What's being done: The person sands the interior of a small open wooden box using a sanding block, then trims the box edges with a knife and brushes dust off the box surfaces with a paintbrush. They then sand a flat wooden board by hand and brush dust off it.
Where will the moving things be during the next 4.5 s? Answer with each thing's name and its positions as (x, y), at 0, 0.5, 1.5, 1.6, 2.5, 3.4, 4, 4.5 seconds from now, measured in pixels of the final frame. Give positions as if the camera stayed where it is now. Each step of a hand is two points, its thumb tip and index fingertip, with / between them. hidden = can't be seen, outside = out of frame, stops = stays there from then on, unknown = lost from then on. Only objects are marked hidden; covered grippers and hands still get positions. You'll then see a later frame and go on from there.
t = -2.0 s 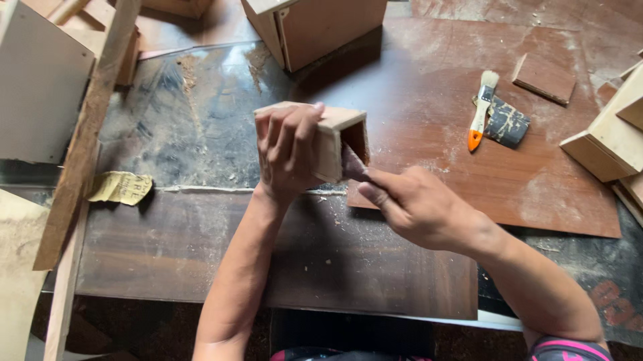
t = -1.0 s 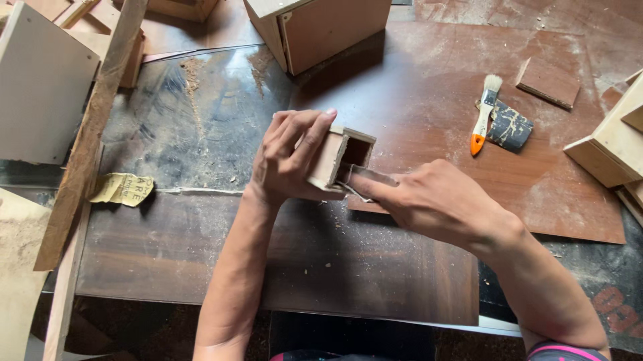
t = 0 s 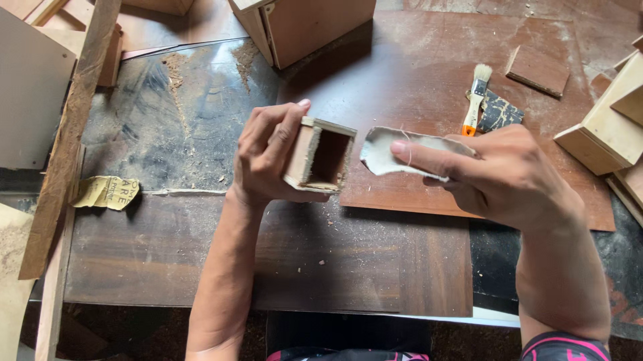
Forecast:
small open wooden box: (313, 153) (329, 163) (311, 143) (307, 138) (326, 158) (330, 166) (329, 170) (333, 164)
white-backed sandpaper piece: (402, 153) (364, 180) (352, 169) (372, 159) (363, 164) (350, 192) (397, 158) (357, 184)
left hand: (341, 174)/(304, 100) (349, 171)/(334, 113) (334, 137)/(311, 107) (340, 136)/(339, 121) (351, 185)/(325, 115) (351, 190)/(329, 116) (350, 201)/(334, 123) (343, 162)/(322, 119)
right hand: (418, 165)/(391, 147) (377, 179)/(365, 176) (357, 161)/(369, 204) (386, 147)/(371, 184) (374, 167)/(364, 156) (344, 217)/(351, 205) (435, 177)/(407, 169) (366, 207)/(357, 192)

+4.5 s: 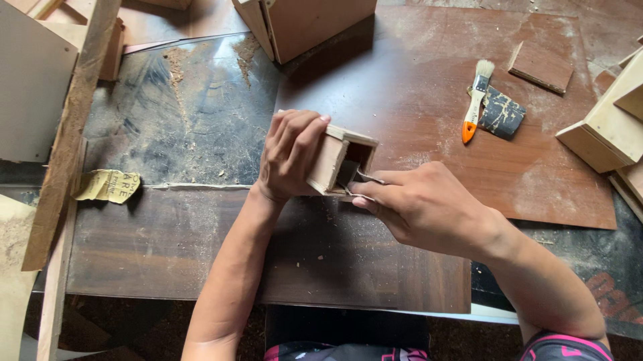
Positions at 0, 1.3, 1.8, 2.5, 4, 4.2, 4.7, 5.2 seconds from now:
small open wooden box: (334, 160) (320, 145) (333, 141) (329, 142) (322, 126) (326, 118) (347, 132) (322, 126)
white-backed sandpaper piece: (357, 180) (355, 122) (338, 184) (337, 161) (332, 207) (366, 102) (436, 66) (366, 151)
left hand: (344, 159)/(323, 116) (346, 165)/(315, 106) (357, 161)/(325, 101) (336, 159)/(325, 98) (360, 161)/(291, 115) (359, 152)/(292, 91) (366, 143)/(319, 114) (346, 150)/(306, 114)
right hand: (365, 204)/(357, 189) (356, 224)/(325, 203) (379, 172)/(353, 153) (376, 187)/(342, 179) (364, 217)/(333, 209) (386, 146)/(366, 148) (422, 124)/(414, 81) (409, 183)/(379, 186)

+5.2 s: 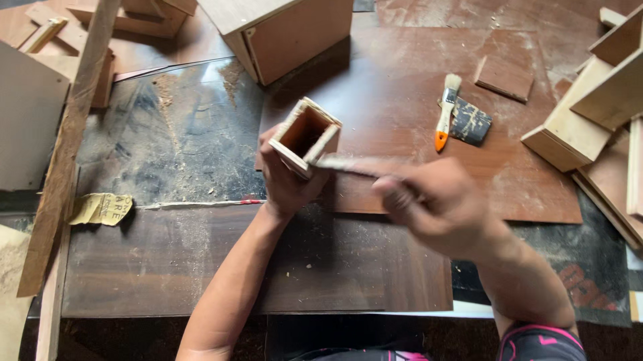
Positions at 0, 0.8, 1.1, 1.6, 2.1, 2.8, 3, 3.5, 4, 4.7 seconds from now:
small open wooden box: (305, 140) (301, 142) (306, 145) (315, 145) (318, 154) (314, 151) (314, 152) (307, 147) (293, 134) (283, 146)
white-backed sandpaper piece: (342, 163) (440, 158) (442, 149) (445, 134) stops
orange-tipped paintbrush: (447, 112) (447, 112) (446, 111) (426, 97) (407, 95) (345, 99) (339, 112) (347, 76) (341, 105) (335, 111)
left hand: (330, 161)/(289, 130) (301, 162)/(272, 121) (304, 165)/(286, 123) (315, 169)/(292, 123) (285, 154)/(315, 148) (284, 137)/(318, 137) (284, 137)/(319, 141) (276, 135)/(306, 128) (260, 132)/(295, 123) (259, 144)/(288, 118)
right hand: (384, 191)/(359, 195) (435, 152)/(446, 152) (425, 127)/(453, 140) (443, 122)/(453, 118) (453, 59)/(447, 56) (387, 70)/(384, 58) (380, 81)/(378, 65) (357, 104)/(348, 95) (348, 118)/(346, 107) (344, 116)/(339, 103)

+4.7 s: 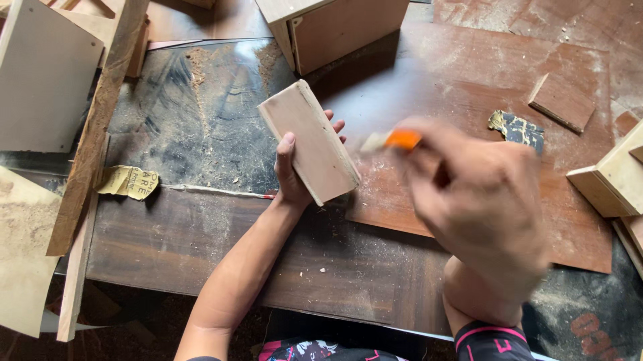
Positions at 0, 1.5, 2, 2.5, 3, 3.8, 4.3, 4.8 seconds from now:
small open wooden box: (311, 142) (315, 138) (324, 146) (328, 146) (330, 150) (323, 148) (324, 145) (322, 143)
orange-tipped paintbrush: (384, 141) (328, 165) (337, 120) (358, 85) (344, 104) (339, 130) (365, 102) (353, 142)
left hand: (289, 140)/(320, 112) (283, 143)/(328, 141) (276, 145)/(323, 117) (280, 143)/(312, 121) (292, 139)/(326, 121) (282, 139)/(328, 123) (277, 145)/(304, 120) (270, 140)/(303, 115)
right hand: (388, 137)/(384, 122) (359, 138)/(360, 131) (347, 124)/(351, 115) (362, 103)/(369, 92) (361, 93)/(371, 79) (382, 100)/(384, 93) (379, 108)/(382, 101) (389, 107)/(391, 104)

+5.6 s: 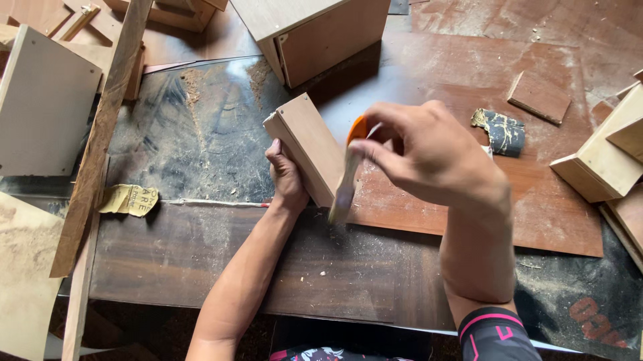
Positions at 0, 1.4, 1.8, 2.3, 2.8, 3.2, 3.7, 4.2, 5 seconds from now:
small open wooden box: (309, 150) (319, 149) (323, 148) (311, 149) (313, 154) (317, 157) (321, 157) (327, 155) (324, 136)
orange-tipped paintbrush: (349, 172) (376, 124) (339, 134) (392, 89) (403, 87) (385, 113) (392, 83) (346, 113) (409, 107)
left hand: (266, 142)/(299, 130) (275, 140)/(293, 122) (279, 142)/(294, 124) (266, 136)/(292, 120) (272, 151)/(294, 125) (275, 152)/(295, 124) (279, 145)/(297, 125) (289, 143)/(301, 121) (293, 138)/(291, 122)
right hand: (366, 132)/(366, 127) (361, 123)/(378, 132) (369, 115)/(381, 122) (360, 113)/(373, 113) (353, 109)/(364, 114) (363, 101)/(365, 95) (376, 81)/(374, 83) (373, 86)/(373, 93) (426, 93)/(430, 102)

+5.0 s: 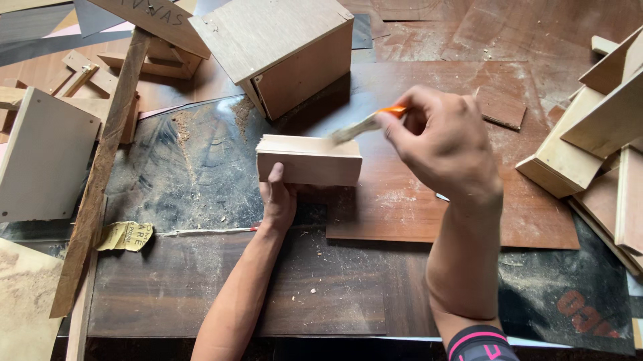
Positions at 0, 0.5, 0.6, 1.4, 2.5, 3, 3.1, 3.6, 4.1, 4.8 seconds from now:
small open wooden box: (309, 160) (284, 147) (289, 147) (302, 162) (154, 237) (148, 240) stops
orange-tipped paintbrush: (362, 126) (421, 153) (422, 163) (417, 167) stops
small flat wooden board: (501, 107) (501, 107) (501, 107) (501, 107) (501, 107) (501, 107) (501, 107) (490, 111) (383, 158) (322, 179)
left hand: (278, 165)/(277, 151) (276, 164)/(242, 142) (278, 165)/(245, 137) (284, 190)/(257, 144) (193, 230)/(131, 223) (421, 154)/(412, 110) (439, 133)/(435, 93) (464, 120)/(461, 84) (354, 138)/(358, 140) (297, 182)/(327, 162)
right hand: (388, 113)/(394, 120) (441, 151)/(443, 161) (441, 159)/(444, 162) (346, 179)/(339, 129) (266, 207)/(267, 164) (443, 126)/(451, 123) (469, 110)/(496, 97) (484, 106)/(530, 91) (396, 134)/(396, 150) (371, 187)/(377, 200)

